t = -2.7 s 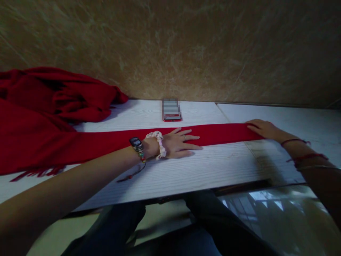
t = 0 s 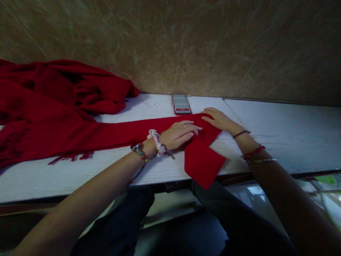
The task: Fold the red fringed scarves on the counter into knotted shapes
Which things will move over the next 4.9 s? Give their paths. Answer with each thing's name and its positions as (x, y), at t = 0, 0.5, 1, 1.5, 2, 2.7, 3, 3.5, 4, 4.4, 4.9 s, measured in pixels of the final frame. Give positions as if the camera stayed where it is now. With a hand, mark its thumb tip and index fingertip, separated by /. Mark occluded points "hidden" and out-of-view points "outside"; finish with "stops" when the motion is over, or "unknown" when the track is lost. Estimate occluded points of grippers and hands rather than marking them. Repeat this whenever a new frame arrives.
red fringed scarf: (163, 126) (164, 124) (182, 139) (180, 134) (184, 135) (179, 134) (179, 134) (182, 134) (183, 135) (189, 136) (165, 134)
left hand: (193, 135)/(199, 138) (194, 135)/(197, 142) (183, 136)/(186, 133) (182, 137)/(186, 123) (181, 146)/(185, 131) (171, 143)/(179, 134) (171, 142)/(178, 134) (179, 142)/(182, 128) (181, 145)/(185, 131) (184, 151)/(183, 142) (158, 137)/(157, 131)
right hand: (201, 118)/(198, 115) (205, 116)/(202, 112) (205, 118)/(203, 113) (208, 111)/(203, 114) (210, 103)/(207, 110) (211, 109)/(211, 111) (211, 114)/(208, 109) (218, 120)/(217, 109) (213, 121)/(213, 108) (205, 132)/(198, 128) (191, 125)/(182, 114)

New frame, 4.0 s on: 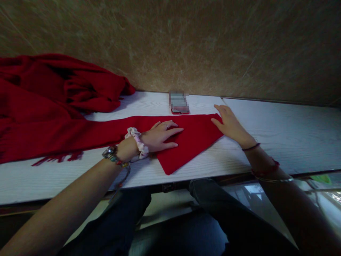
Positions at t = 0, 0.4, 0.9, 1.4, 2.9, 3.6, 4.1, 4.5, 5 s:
red fringed scarf: (180, 135) (186, 136) (161, 133) (175, 135) (179, 133) (181, 123) (178, 121) (178, 122) (177, 118)
left hand: (177, 145)/(182, 131) (180, 152)/(179, 142) (152, 137)/(152, 130) (169, 144)/(173, 131) (172, 146)/(177, 133) (182, 152)/(187, 135) (179, 158)/(187, 139) (174, 156)/(180, 131) (174, 149)/(180, 131)
right hand: (211, 120)/(211, 107) (202, 132)/(195, 127) (187, 125)/(178, 113) (206, 116)/(205, 104) (204, 114)/(203, 115) (214, 113)/(211, 103) (189, 138)/(185, 125) (195, 141)/(190, 126) (192, 144)/(187, 127)

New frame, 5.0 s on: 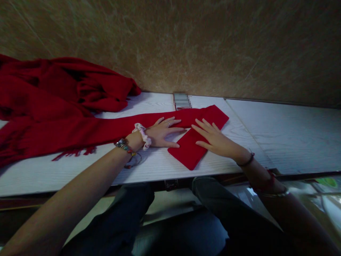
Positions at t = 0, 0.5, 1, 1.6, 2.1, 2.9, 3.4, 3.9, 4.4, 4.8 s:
left hand: (178, 147)/(184, 130) (176, 154)/(184, 131) (176, 152)/(182, 136) (192, 160)/(189, 153) (196, 168)/(189, 155) (183, 144)/(183, 136) (179, 150)/(183, 137) (176, 153)/(184, 135) (174, 150)/(183, 133) (175, 151)/(183, 132)
right hand: (196, 142)/(191, 126) (195, 154)/(186, 143) (195, 165)/(186, 162) (210, 147)/(202, 145) (209, 145)/(204, 144) (203, 154)/(198, 153) (200, 162)/(191, 159) (191, 161)/(192, 164) (192, 169)/(184, 167) (188, 167)/(187, 167)

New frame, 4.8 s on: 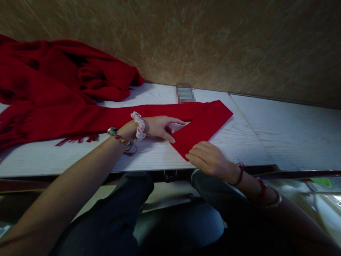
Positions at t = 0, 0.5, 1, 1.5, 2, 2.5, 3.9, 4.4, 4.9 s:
red fringed scarf: (182, 112) (182, 112) (181, 112) (180, 112) (174, 113) (174, 113) (157, 114) (152, 118) (187, 125)
left hand: (176, 143)/(185, 125) (177, 142)/(184, 127) (174, 143)/(184, 126) (174, 141)/(180, 125) (151, 111)/(154, 101) (107, 114)/(106, 109) (35, 107)/(30, 104) (100, 80)/(100, 74) unknown
right hand: (190, 159)/(188, 159) (189, 162)/(182, 161) (186, 146)/(182, 139) (182, 147)/(180, 130) (177, 139)/(175, 121) (138, 127)/(135, 113) (138, 133)/(128, 129) (151, 110)/(145, 110) (198, 113)/(194, 116)

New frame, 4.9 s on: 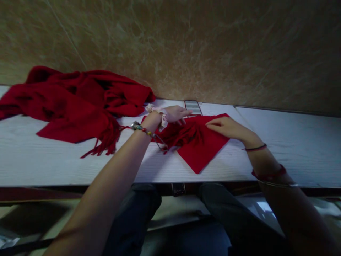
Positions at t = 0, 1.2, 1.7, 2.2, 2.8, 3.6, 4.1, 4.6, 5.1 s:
red fringed scarf: (196, 137) (198, 138) (198, 135) (198, 135) (198, 134) (213, 133) (207, 138) (204, 137) (189, 131)
right hand: (207, 126)/(204, 129) (216, 127)/(214, 127) (206, 121)/(204, 121) (214, 120)/(212, 120) (213, 137)/(208, 130) (254, 123)/(255, 120) (244, 124)/(238, 115) (229, 124)/(231, 114) (215, 122)/(219, 114)

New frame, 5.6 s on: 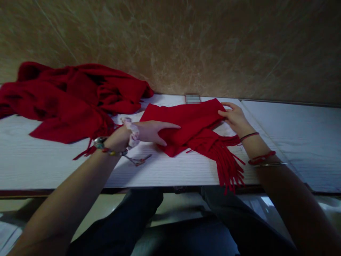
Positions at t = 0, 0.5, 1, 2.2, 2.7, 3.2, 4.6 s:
red fringed scarf: (191, 128) (192, 128) (190, 127) (199, 131) (198, 131) (196, 126) (200, 118)
left hand: (166, 143)/(173, 129) (179, 132)/(181, 121) (176, 121)/(177, 114) (175, 118)/(173, 107) (172, 117)/(170, 106) (172, 114)/(167, 102) (199, 137)/(205, 137)
right hand: (217, 113)/(220, 104) (217, 112)/(219, 103) (203, 139)/(204, 129) (228, 133)/(225, 127) (219, 111)/(222, 104) (216, 115)/(219, 106) (218, 102)/(218, 97)

